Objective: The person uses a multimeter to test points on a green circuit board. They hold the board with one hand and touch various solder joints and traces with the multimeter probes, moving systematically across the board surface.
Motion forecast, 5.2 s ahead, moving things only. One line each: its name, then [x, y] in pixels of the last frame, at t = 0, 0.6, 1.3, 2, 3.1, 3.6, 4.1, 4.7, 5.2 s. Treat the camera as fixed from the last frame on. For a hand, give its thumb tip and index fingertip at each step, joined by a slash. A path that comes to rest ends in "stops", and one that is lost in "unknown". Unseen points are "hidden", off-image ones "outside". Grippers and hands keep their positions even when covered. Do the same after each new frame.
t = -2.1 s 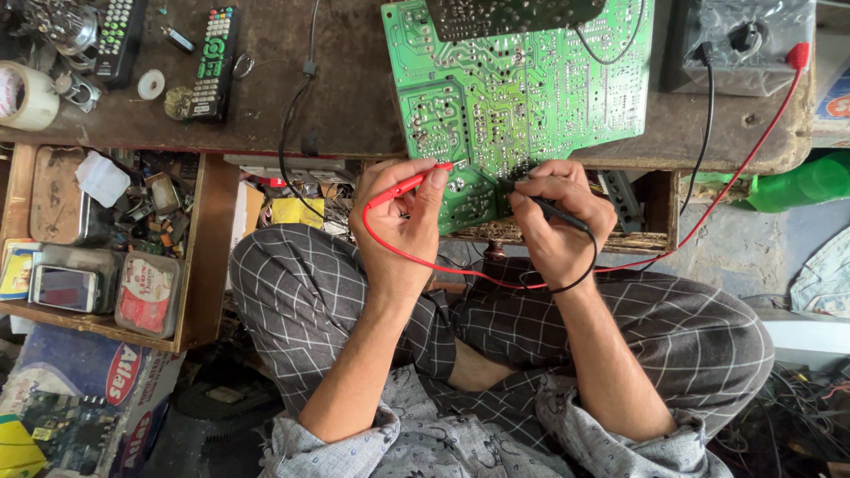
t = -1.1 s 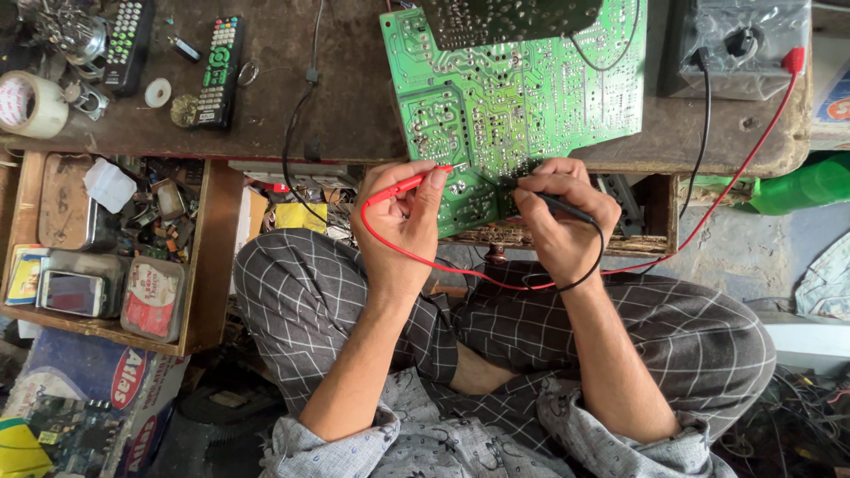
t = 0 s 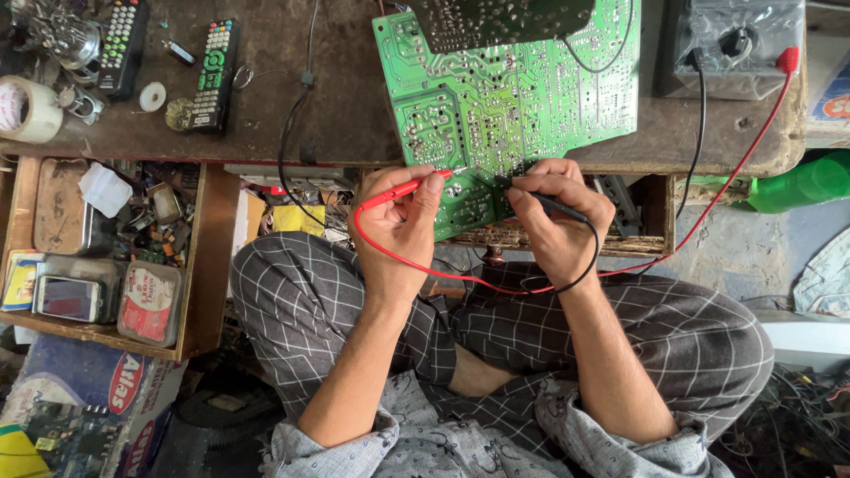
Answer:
green circuit board: [502, 106] [504, 107] [556, 147] [489, 80] [439, 90] [450, 87] [459, 101] [427, 111] [404, 118]
red multimeter probe: [406, 189] [406, 191] [438, 231] [396, 165] [349, 169] [357, 169] [347, 162] [285, 122] [305, 35]
black multimeter probe: [550, 202] [554, 201] [609, 268] [556, 200] [653, 295] [633, 380] [545, 212] [473, 244] [463, 245]
left hand: [436, 181]/[431, 173] [437, 184]/[429, 175] [465, 214]/[462, 207] [419, 157]/[409, 150] [374, 160]/[374, 153] [377, 164]/[379, 156] [367, 155]/[369, 147] [305, 110]/[311, 101] [340, 43]/[335, 15]
right hand: [516, 193]/[518, 185] [517, 188]/[519, 179] [590, 238]/[588, 217] [539, 190]/[543, 174] [620, 271]/[633, 269] [559, 375]/[591, 353] [495, 203]/[519, 208] [431, 231]/[457, 238] [420, 227]/[446, 235]

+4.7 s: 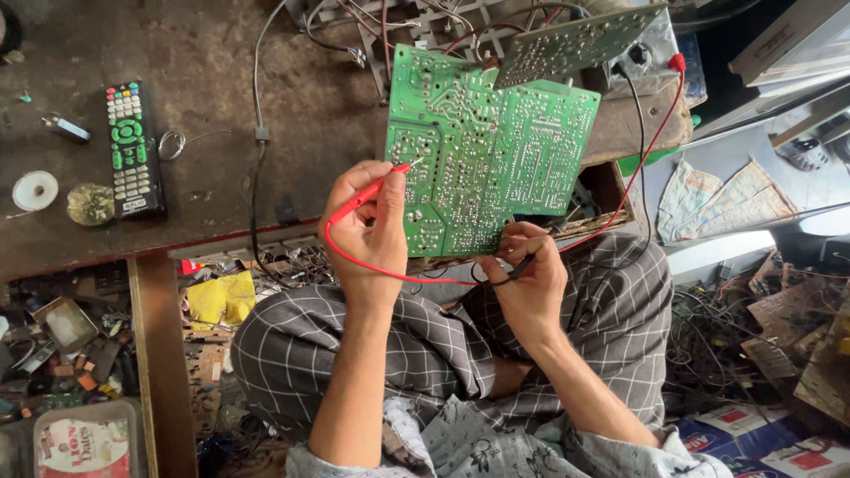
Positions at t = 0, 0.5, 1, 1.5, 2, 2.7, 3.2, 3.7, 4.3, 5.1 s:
green circuit board: [483, 157] [475, 166] [473, 156] [469, 157] [466, 157] [470, 154] [470, 152] [467, 155] [463, 152] [460, 151]
red multimeter probe: [371, 191] [406, 112] [403, 129] [399, 138] [399, 142] [404, 161] [406, 161] [404, 167] [406, 167] [399, 171]
black multimeter probe: [527, 258] [527, 260] [562, 272] [514, 187] [497, 187] [499, 182] [499, 176] [501, 182] [490, 185] [462, 189]
left hand: [397, 176]/[388, 168] [446, 115]/[434, 93] [442, 132]/[423, 114] [436, 136]/[417, 121] [432, 136]/[415, 124] [427, 151]/[419, 129] [427, 152]/[420, 128] [427, 153]/[419, 134] [427, 153]/[421, 142] [422, 156]/[416, 145]
right hand: [481, 259]/[512, 257] [477, 257]/[510, 256] [528, 271]/[547, 269] [504, 185]/[508, 165] [482, 181]/[491, 166] [486, 176]/[493, 164] [484, 164]/[493, 157] [485, 169]/[498, 172] [474, 170]/[485, 167] [442, 179]/[455, 170]

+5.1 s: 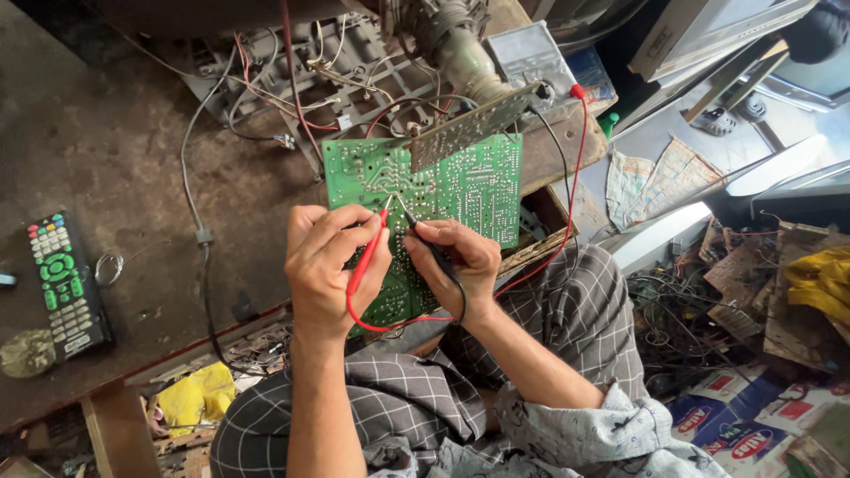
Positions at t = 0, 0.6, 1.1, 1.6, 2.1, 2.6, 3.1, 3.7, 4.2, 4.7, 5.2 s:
red multimeter probe: [368, 251] [374, 251] [372, 248] [381, 249] [382, 243] [384, 243] [383, 241] [373, 254] stops
black multimeter probe: [432, 247] [441, 242] [444, 240] [481, 214] [488, 203] [478, 210] [476, 209] [483, 247] [465, 241] [461, 258] [473, 238]
left hand: [387, 230]/[379, 224] [394, 230]/[386, 223] [393, 229]/[385, 219] [402, 231]/[398, 217] [399, 226]/[397, 208] [399, 227]/[399, 210] [399, 225]/[396, 208] [393, 235]/[382, 225] [397, 239]/[388, 229] stops
right hand: [410, 241]/[421, 231] [424, 239]/[429, 227] [431, 237]/[434, 224] [463, 210]/[470, 197] [457, 202]/[456, 189] [447, 209]/[446, 197] [446, 208]/[446, 195] [468, 243]/[472, 235] [449, 239]/[452, 227] [439, 254]/[439, 239] [458, 237]/[459, 221]

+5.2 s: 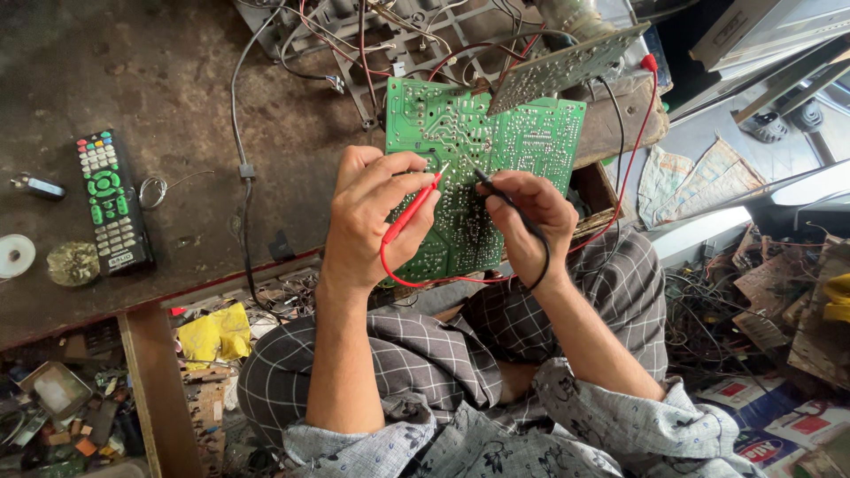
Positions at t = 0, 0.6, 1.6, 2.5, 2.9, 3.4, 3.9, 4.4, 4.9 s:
black multimeter probe: [509, 203] [524, 181] [532, 150] [543, 234] [541, 218] [528, 193] [528, 183] [535, 188] [549, 198]
left hand: [436, 194]/[432, 177] [440, 189]/[434, 175] [442, 189]/[438, 175] [431, 182]/[422, 172] [430, 182]/[415, 170] [428, 182]/[413, 169] stops
right hand: [493, 201]/[497, 184] [497, 176]/[503, 160] [498, 155]/[495, 146] [518, 225]/[523, 217] [521, 211]/[529, 197] [512, 186]/[514, 174] [511, 179]/[513, 168] [517, 182]/[515, 171] [527, 186]/[532, 176]

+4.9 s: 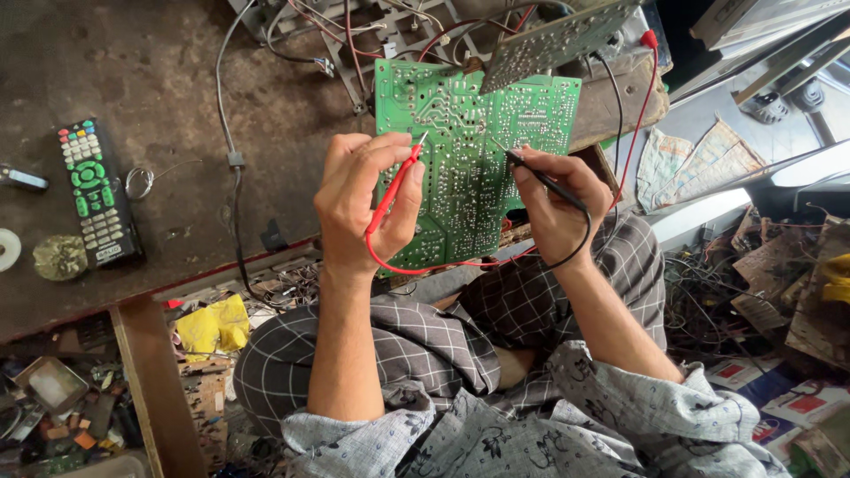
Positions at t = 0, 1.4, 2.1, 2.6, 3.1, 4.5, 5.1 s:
black multimeter probe: [546, 181] [514, 165] stops
right hand: [523, 168]/[529, 158] [490, 151]/[495, 143] stops

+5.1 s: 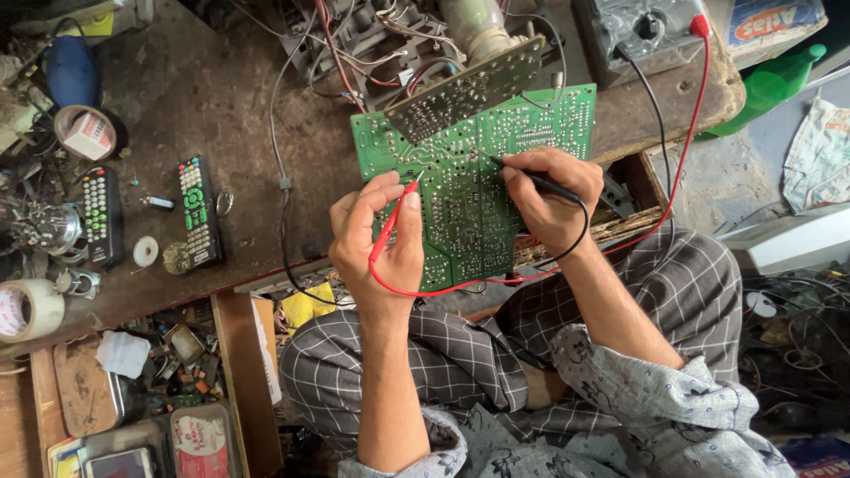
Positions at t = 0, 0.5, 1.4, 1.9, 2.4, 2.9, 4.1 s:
black multimeter probe: [541, 182] [541, 186] [542, 190] [542, 202] [539, 200] [538, 199] hidden
right hand: [510, 167]/[510, 160] [514, 171]/[514, 166] [513, 170]/[514, 169] [517, 182]/[512, 178] [508, 182]/[507, 178] [504, 179]/[503, 175] outside

